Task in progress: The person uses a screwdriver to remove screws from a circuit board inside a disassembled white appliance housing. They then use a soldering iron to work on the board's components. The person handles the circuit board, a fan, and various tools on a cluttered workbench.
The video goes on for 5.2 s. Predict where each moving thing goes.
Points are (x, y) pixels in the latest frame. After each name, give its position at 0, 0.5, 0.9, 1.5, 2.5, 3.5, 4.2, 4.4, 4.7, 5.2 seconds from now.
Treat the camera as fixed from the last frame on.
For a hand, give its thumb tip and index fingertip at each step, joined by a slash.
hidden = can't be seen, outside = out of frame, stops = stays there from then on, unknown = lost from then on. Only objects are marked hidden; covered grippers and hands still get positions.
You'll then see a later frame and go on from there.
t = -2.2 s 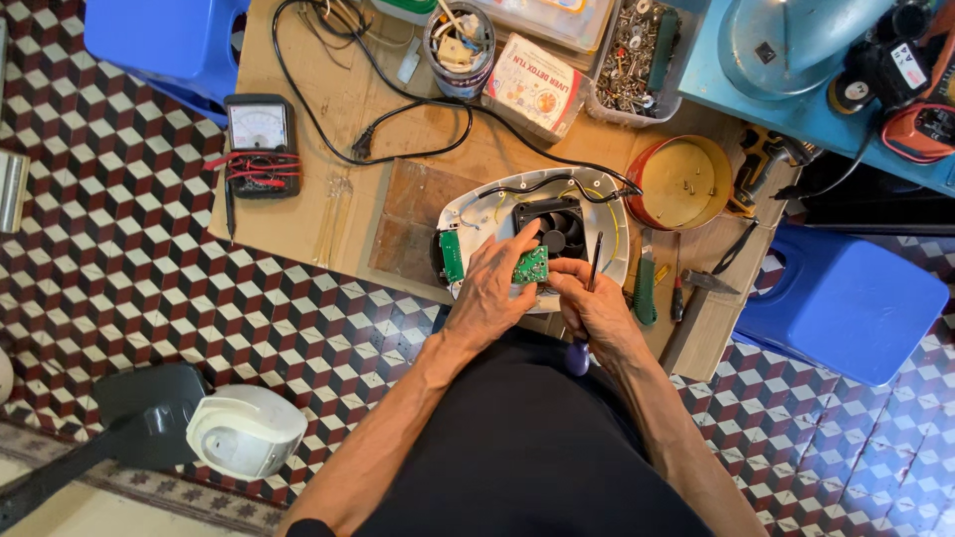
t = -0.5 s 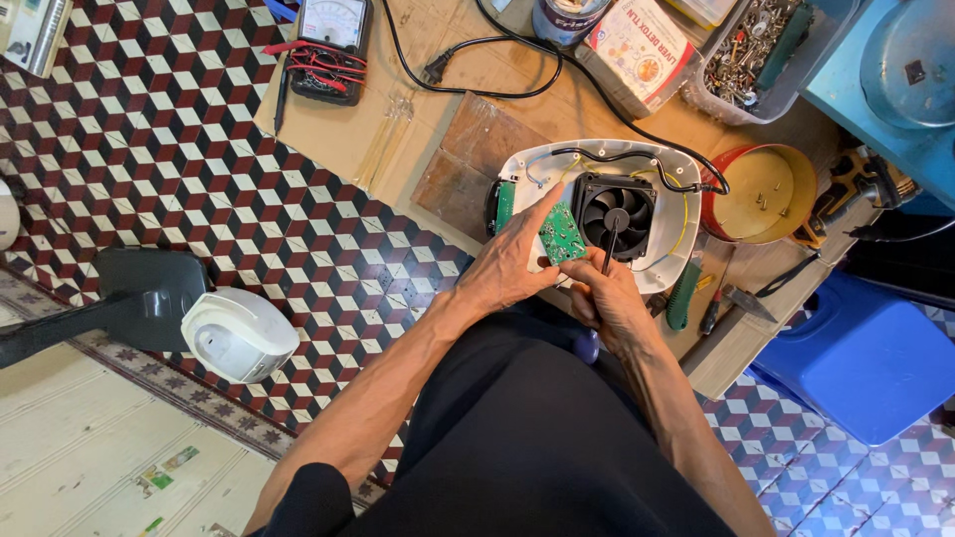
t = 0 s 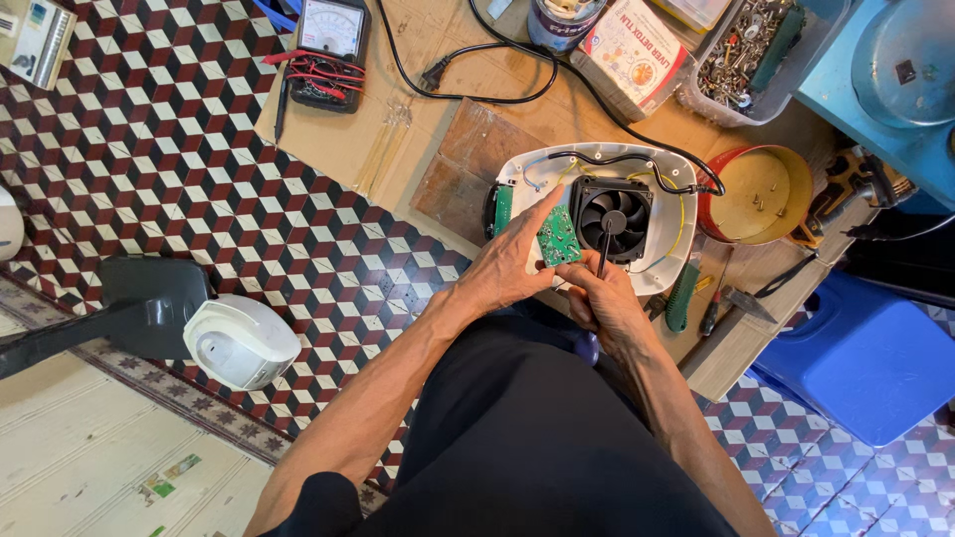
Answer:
small green circuit board with components: (558, 237) (557, 239) (558, 237) (505, 207) (520, 227) (528, 237) (532, 242) (540, 236) (543, 233) (551, 240)
purple-handled screwdriver: (597, 298) (598, 296) (597, 298) (594, 292) (560, 246) (578, 257) (561, 277) (574, 284) (576, 282) (584, 284)
left hand: (552, 271)/(558, 186) (551, 270)/(555, 187) (554, 268)/(558, 184) (476, 194)/(517, 211) (495, 205)/(531, 225) (521, 204)/(540, 212) (529, 212)/(543, 219) (539, 212)/(550, 212) (536, 200)/(554, 215) (544, 230)/(563, 209)
right hand: (565, 267)/(575, 275) (563, 267)/(574, 276) (564, 266)/(565, 271) (568, 250)/(558, 248) (544, 238)/(550, 229) (548, 252)/(544, 258) (546, 269)/(547, 252) (546, 265)/(550, 252) (549, 261)/(552, 253) (555, 261)/(563, 256)

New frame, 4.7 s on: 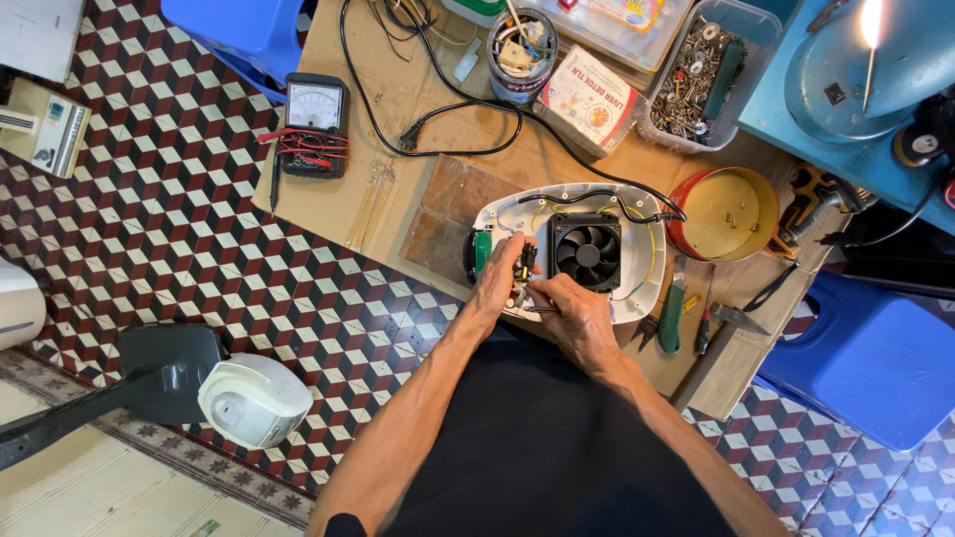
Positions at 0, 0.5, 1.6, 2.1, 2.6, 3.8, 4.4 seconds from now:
small green circuit board with components: (525, 264) (534, 270) (473, 262) (467, 288) (474, 297) (485, 321) (407, 306)
purple-handled screwdriver: (558, 310) (568, 310) (537, 282) (536, 276) (523, 298) (517, 326) (529, 306)
left hand: (514, 235)/(535, 246) (526, 261)/(542, 239) (470, 253)/(473, 237) (490, 289)/(483, 273) (492, 295)/(484, 278) (480, 297)/(495, 298) (391, 280)/(408, 271)
right hand: (531, 292)/(531, 285) (538, 291)/(544, 285) (510, 278)/(508, 276) (506, 287)/(508, 288) (502, 294)/(509, 287) (500, 327)/(501, 309) (509, 304)/(514, 291)

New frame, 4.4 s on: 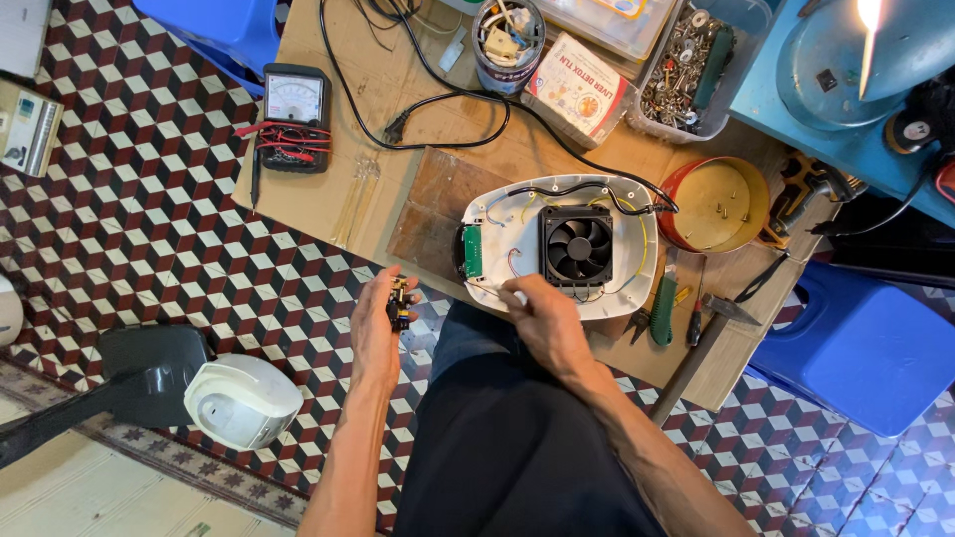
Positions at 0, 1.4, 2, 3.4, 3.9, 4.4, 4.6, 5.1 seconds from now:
small green circuit board with components: (398, 303) (580, 199) (692, 138) (693, 136) (690, 133) (576, 80) (582, 79) (593, 90)
purple-handled screwdriver: (522, 300) (566, 363) (684, 266) (660, 257) (654, 254) (563, 223) (547, 251) (517, 296)
left hand: (381, 277)/(399, 268) (573, 205)/(592, 187) (687, 142)/(691, 120) (692, 131)/(696, 116) (692, 127)/(695, 115) (570, 77)/(569, 74) (574, 81)/(569, 70) (586, 92)/(588, 71)
right hand: (501, 298)/(507, 285) (564, 347)/(558, 340) (687, 250)/(676, 238) (665, 233)/(648, 229) (659, 235)/(644, 229) (545, 205)/(557, 179) (520, 234)/(539, 208) (483, 283)/(505, 249)

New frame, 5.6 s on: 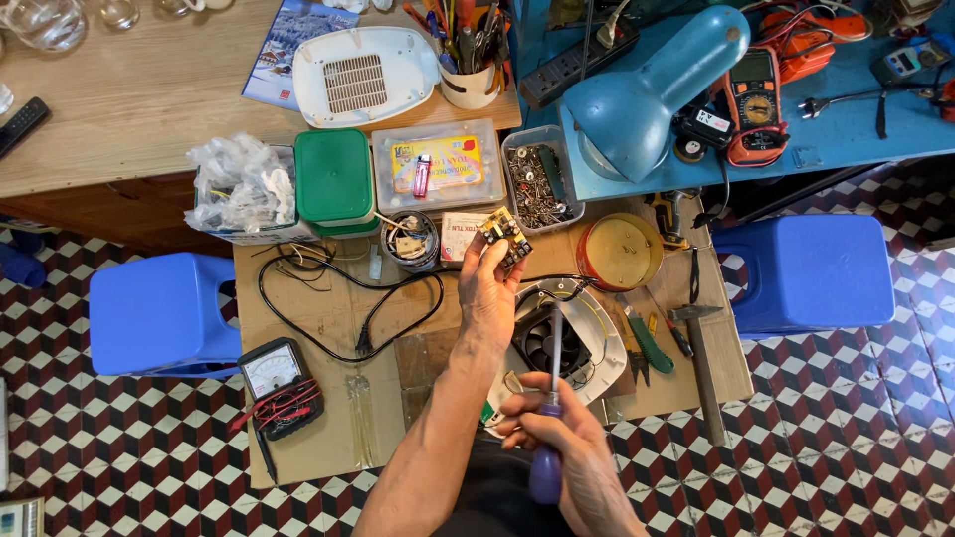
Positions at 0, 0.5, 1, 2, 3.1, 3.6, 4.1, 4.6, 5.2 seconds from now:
small green circuit board with components: (504, 239) (527, 271) (539, 252) (551, 221) (538, 211) (544, 207) (552, 216) (547, 234) (472, 281)
purple-handled screwdriver: (551, 409) hidden hidden (631, 295) (563, 284) (568, 282) (575, 284) (606, 272) (654, 349)
left hand: (501, 244)/(492, 224) (518, 274)/(517, 267) (529, 255)/(530, 248) (542, 220)/(541, 219) (530, 214)/(533, 212) (537, 211)/(537, 214) (544, 223)/(545, 221) (527, 229)/(526, 224) (456, 278)/(457, 268)
right hand: (533, 413)/(528, 379) (820, 496)/(821, 451) (902, 457)/(892, 418) (614, 267)/(598, 268) (549, 252)/(539, 254) (556, 253)/(548, 250) (557, 259)/(556, 252) (599, 234)/(589, 230) (639, 326)/(632, 324)

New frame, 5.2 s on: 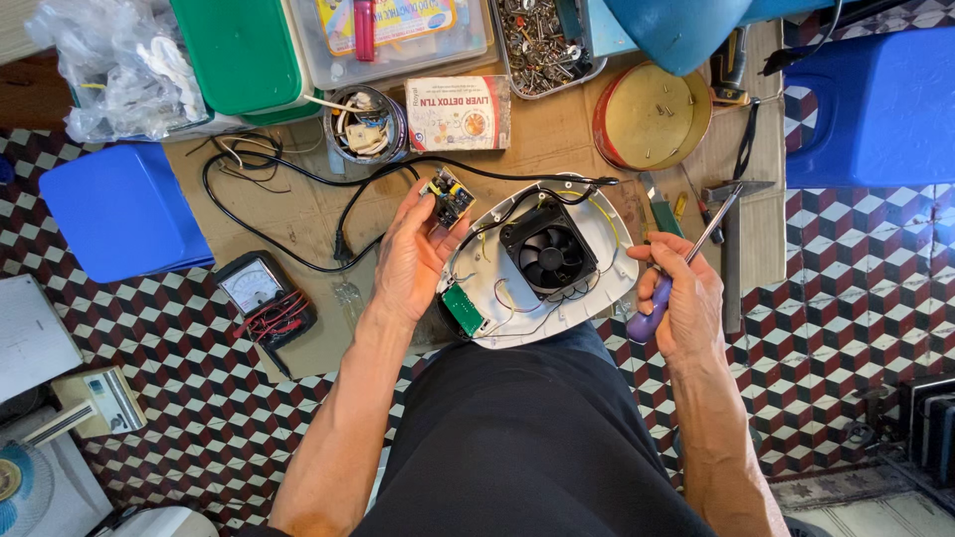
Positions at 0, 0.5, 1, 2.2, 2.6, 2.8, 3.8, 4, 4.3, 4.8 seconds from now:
small green circuit board with components: (448, 197) (484, 217) (516, 215) (555, 157) (560, 142) (560, 139) (551, 148) stops
purple-handled screwdriver: (677, 272) (643, 307) (619, 298) (614, 193) (616, 181) (617, 176) (612, 181) stops
left hand: (424, 200)/(429, 177) (459, 221)/(462, 193) (507, 234)/(482, 182) (545, 170)/(530, 137) (550, 164)/(534, 116) (551, 162)/(536, 113) (554, 156)/(542, 115) (553, 158)/(541, 121) (550, 158)/(540, 120) (551, 146)/(538, 107)
right hand: (661, 245)/(654, 236) (622, 286)/(612, 276) (596, 281)/(587, 267) (582, 165)/(578, 164) (588, 145)/(579, 143) (588, 144)/(579, 141) (583, 151)/(572, 153) (582, 153)/(569, 157) (581, 159)/(569, 159) (590, 157)/(572, 153)

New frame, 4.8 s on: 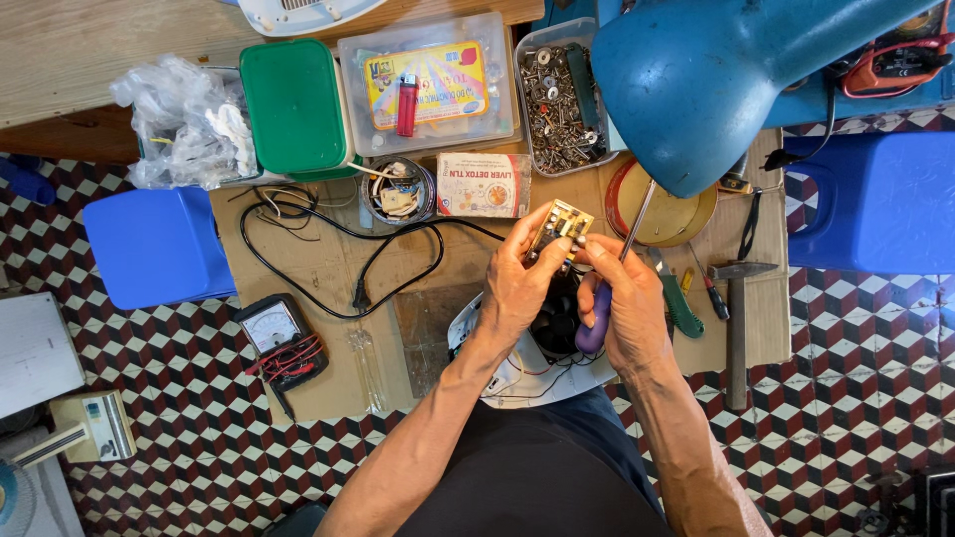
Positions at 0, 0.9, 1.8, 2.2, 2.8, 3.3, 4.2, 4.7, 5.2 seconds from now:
small green circuit board with components: (561, 234) (559, 238) (570, 238) (563, 237) (561, 239) (561, 240) (561, 246) (563, 252) (566, 253)
left hand: (567, 237)/(556, 200) (528, 225)/(556, 221) (547, 219)/(567, 231) (543, 217)/(557, 215) (545, 219)/(562, 217) (543, 223)/(563, 220) (545, 231)/(568, 231) (548, 242)/(572, 232) (548, 244)/(572, 238)
right hand: (600, 248)/(583, 240) (578, 251)/(565, 232) (607, 235)/(592, 226) (594, 244)/(590, 232) (595, 244)/(591, 235) (592, 243)/(590, 233) (592, 243)/(590, 231) (592, 245)/(592, 229) (602, 241)/(594, 237)

